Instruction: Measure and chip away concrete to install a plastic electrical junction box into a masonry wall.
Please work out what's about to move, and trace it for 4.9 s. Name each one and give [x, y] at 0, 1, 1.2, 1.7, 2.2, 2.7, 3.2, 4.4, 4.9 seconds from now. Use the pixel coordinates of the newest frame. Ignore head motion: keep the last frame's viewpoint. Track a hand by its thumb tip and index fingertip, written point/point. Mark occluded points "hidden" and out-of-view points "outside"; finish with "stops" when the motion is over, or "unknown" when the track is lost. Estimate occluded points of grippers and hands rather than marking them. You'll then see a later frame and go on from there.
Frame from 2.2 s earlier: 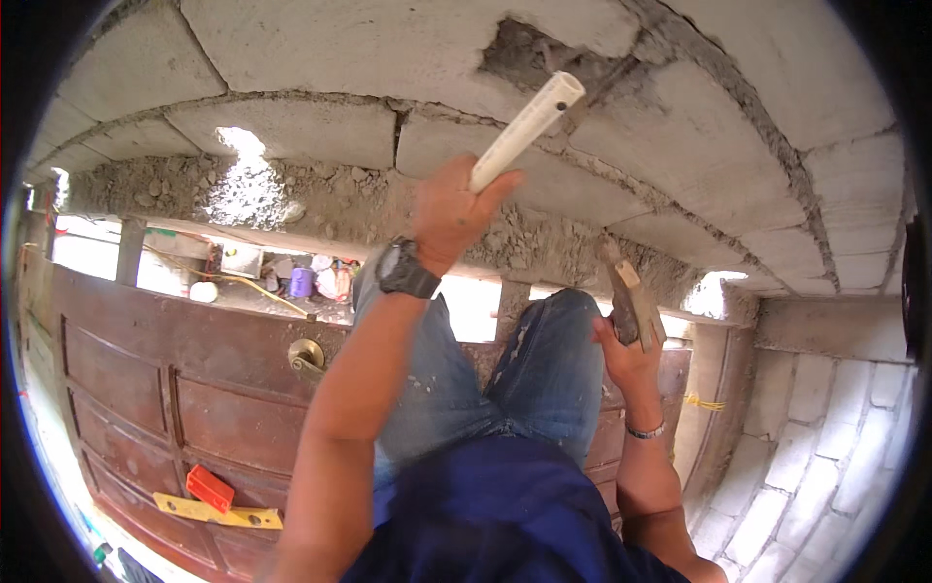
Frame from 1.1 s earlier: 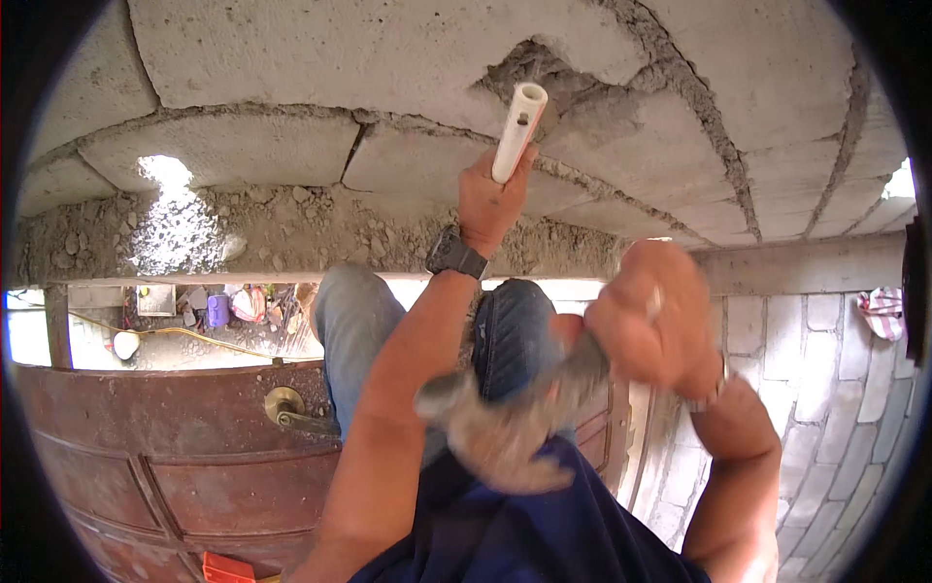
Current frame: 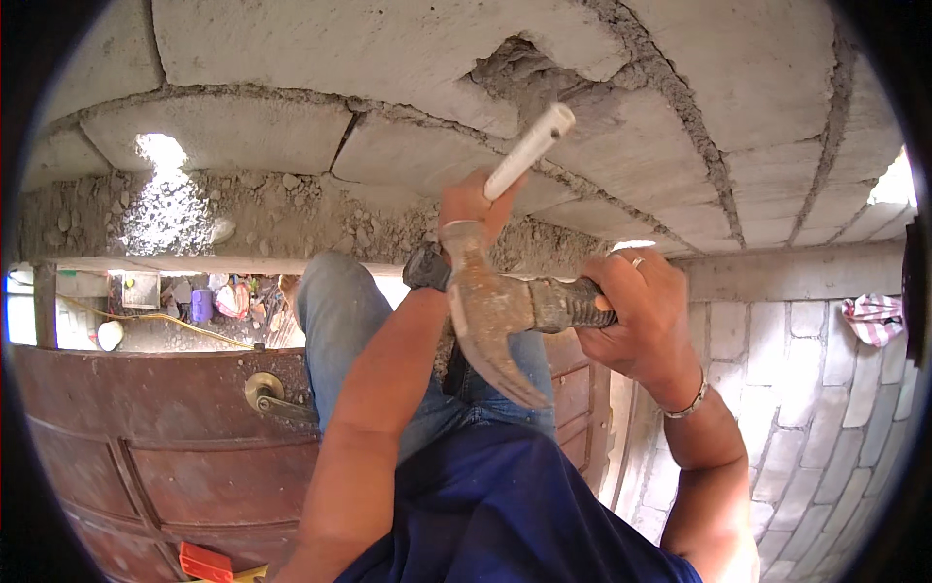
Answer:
white PVC pipe with nail chisel: [518, 160] [447, 143] [446, 128] [455, 138] [462, 131] [464, 126] [482, 126] [507, 125] [503, 115]
claw hammer: [536, 306] [618, 247] [619, 240] [623, 234] [614, 231] [593, 235] [511, 182] [573, 197] [637, 248]
left hand: [527, 170]/[500, 193] [458, 172]/[407, 179] [459, 161]/[409, 166] [467, 167]/[416, 161] [472, 166]/[426, 168] [470, 164]/[431, 171] [489, 165]/[453, 177] [520, 157]/[468, 177] [517, 150]/[465, 171]
right hand: [577, 301]/[593, 283] [600, 247]/[583, 253] [595, 239]/[585, 245] [603, 222]/[591, 220] [592, 221]/[583, 225] [567, 209]/[560, 220] [509, 206]/[499, 203] [565, 202]/[549, 198] [606, 230]/[591, 218]

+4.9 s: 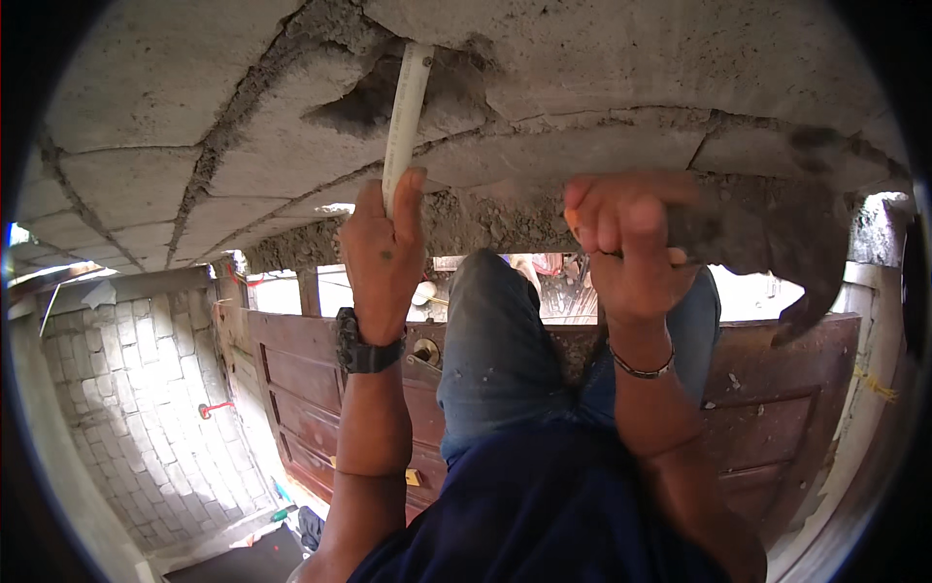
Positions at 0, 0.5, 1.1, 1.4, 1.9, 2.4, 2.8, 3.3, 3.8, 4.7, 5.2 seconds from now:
white PVC pipe with nail chisel: [399, 146] [403, 201] [409, 174] [351, 193] [446, 257] [452, 295] [453, 291] [440, 297] stops
claw hammer: [728, 230] [610, 193] [653, 267] [639, 279] [589, 325] [424, 104] [391, 113] [398, 189] [401, 240] [454, 208] [448, 84]
left hand: [418, 172]/[403, 209] [408, 229]/[414, 249] [405, 208]/[388, 223] [368, 227]/[360, 244] [447, 288]/[450, 308] [457, 310]/[476, 334] [459, 306]/[476, 329] [451, 309]/[468, 331] stops
right hand: [593, 216]/[586, 196] [567, 220]/[584, 206] [621, 291]/[635, 287] [615, 303]/[622, 291] [576, 352]/[612, 292] [452, 206]/[472, 160] [442, 249]/[461, 201] [416, 209]/[443, 166] [411, 230]/[437, 186] [470, 203]/[482, 163] [460, 128]/[515, 83]

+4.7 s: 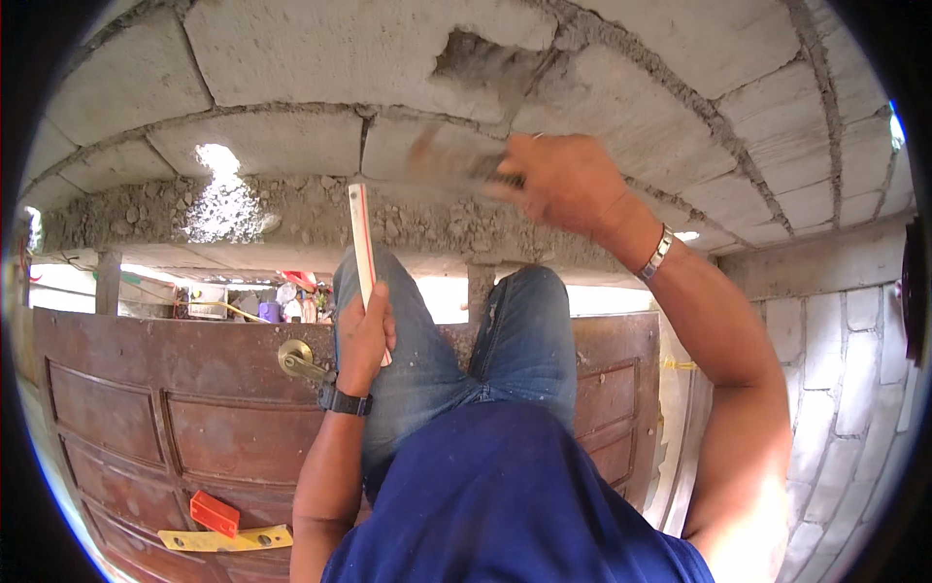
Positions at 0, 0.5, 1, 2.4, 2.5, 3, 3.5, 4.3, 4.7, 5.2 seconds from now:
white PVC pipe with nail chisel: [366, 268] [366, 266] [493, 146] [500, 189] [471, 166] [449, 135] [529, 176] [524, 182] [410, 153] [504, 184]
claw hammer: [473, 166] [538, 86] [575, 271] [602, 286] [609, 289] [618, 284] [607, 295] [604, 305] [597, 310] [604, 318]
left hand: [377, 284]/[384, 315] [376, 284]/[385, 315] [473, 178]/[436, 182] [460, 214]/[428, 225] [451, 203]/[419, 220] [465, 180]/[434, 199] [509, 198]/[481, 211] [515, 205]/[486, 212] [414, 181]/[380, 186] [508, 219]/[481, 230]
right hand: [508, 164]/[523, 142] [536, 114]/[574, 111] [571, 284]/[573, 309] [600, 308]/[572, 322] [607, 310]/[578, 322] [615, 308]/[585, 319] [610, 320]/[577, 328] [610, 335]/[575, 338] [607, 341]/[574, 340] [612, 354]/[575, 352]

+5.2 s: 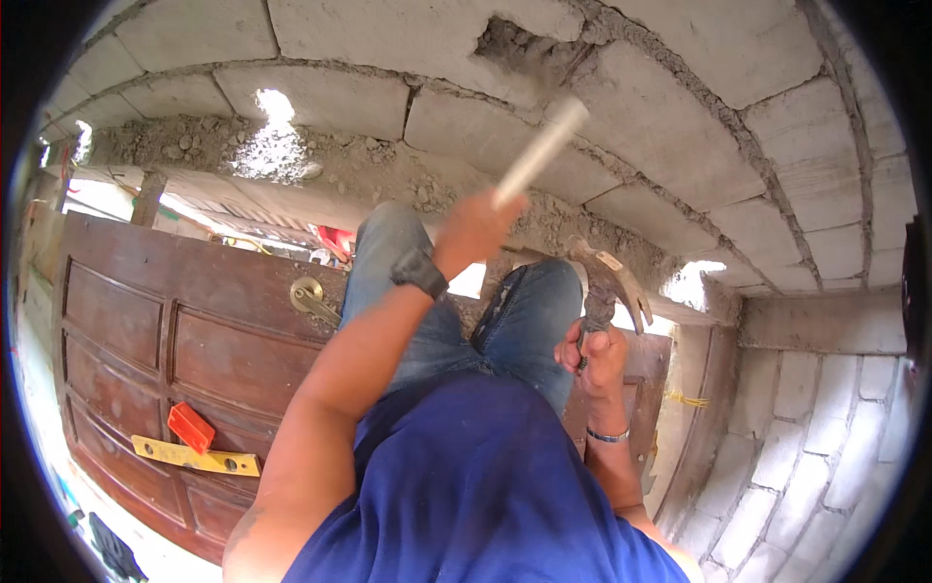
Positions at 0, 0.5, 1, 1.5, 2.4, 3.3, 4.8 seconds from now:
white PVC pipe with nail chisel: [527, 165] [445, 225] [221, 377] [263, 408] [268, 359] stops
claw hammer: [600, 303] [507, 247] [266, 428] [293, 454] [303, 449] hidden hidden
orange plastic junction box: [191, 427] [191, 427] [191, 427] [191, 427] [188, 314] [526, 62] [522, 57]
left hand: [527, 199]/[502, 208] [456, 298]/[434, 272] [263, 390]/[243, 377] [286, 427]/[277, 442] [167, 326]/[182, 311] [524, 52]/[512, 66] [530, 47]/[511, 68]
right hand: [602, 337]/[569, 336] [506, 277]/[507, 296] [306, 395]/[313, 375] [340, 327]/[349, 328] [432, 261]/[433, 267] [548, 97]/[551, 96] [539, 85]/[543, 94]

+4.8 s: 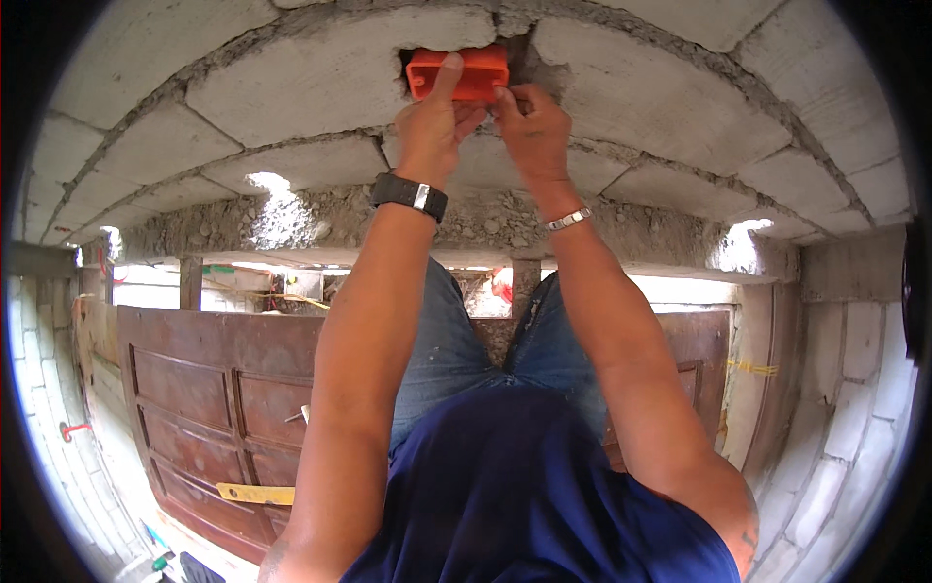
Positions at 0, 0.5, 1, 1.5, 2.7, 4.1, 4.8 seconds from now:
orange plastic junction box: [457, 74] [459, 74] [473, 74] [469, 75] [455, 79] [437, 81] [460, 79]
left hand: [458, 60]/[459, 84] [455, 59]/[457, 80] [449, 55]/[458, 73] [450, 55]/[461, 68] [464, 58]/[467, 72] [455, 59]/[475, 95] [472, 54]/[491, 82]
right hand: [494, 93]/[505, 99] [562, 252]/[572, 246] [563, 295]/[571, 283] [565, 291]/[571, 281] [569, 288]/[576, 281] [562, 283]/[567, 277] [578, 282]/[583, 276]

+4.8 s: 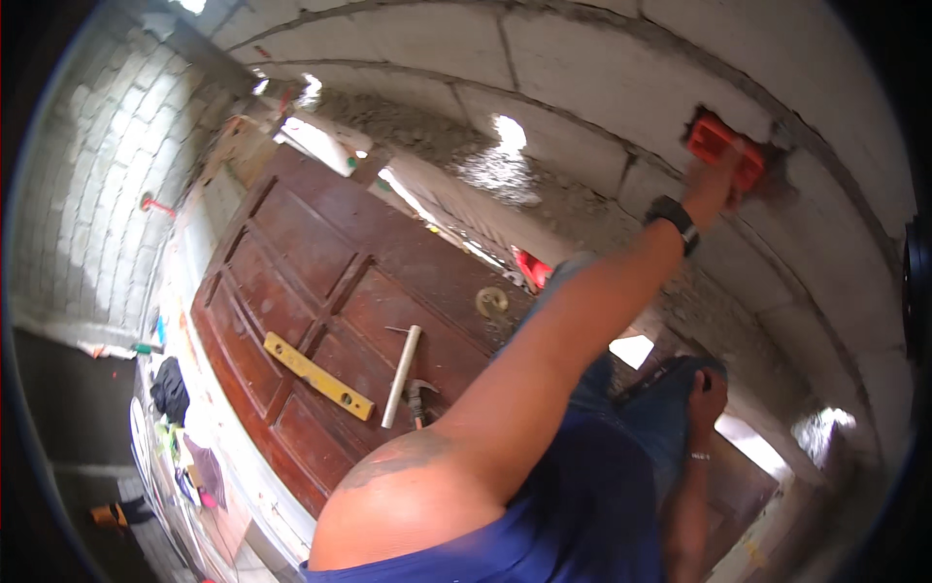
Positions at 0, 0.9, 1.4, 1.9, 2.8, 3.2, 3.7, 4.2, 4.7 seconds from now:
orange plastic junction box: [725, 153] [718, 146] [715, 146] [715, 145] [718, 146] [716, 144] [724, 153] [672, 182] [347, 326]
left hand: [734, 139]/[734, 168] [729, 137]/[727, 164] [733, 141]/[723, 161] [729, 132]/[725, 158] [730, 134]/[729, 165] [733, 135]/[728, 163] [741, 142]/[736, 162] [670, 191]/[659, 199] [365, 328]/[345, 329]

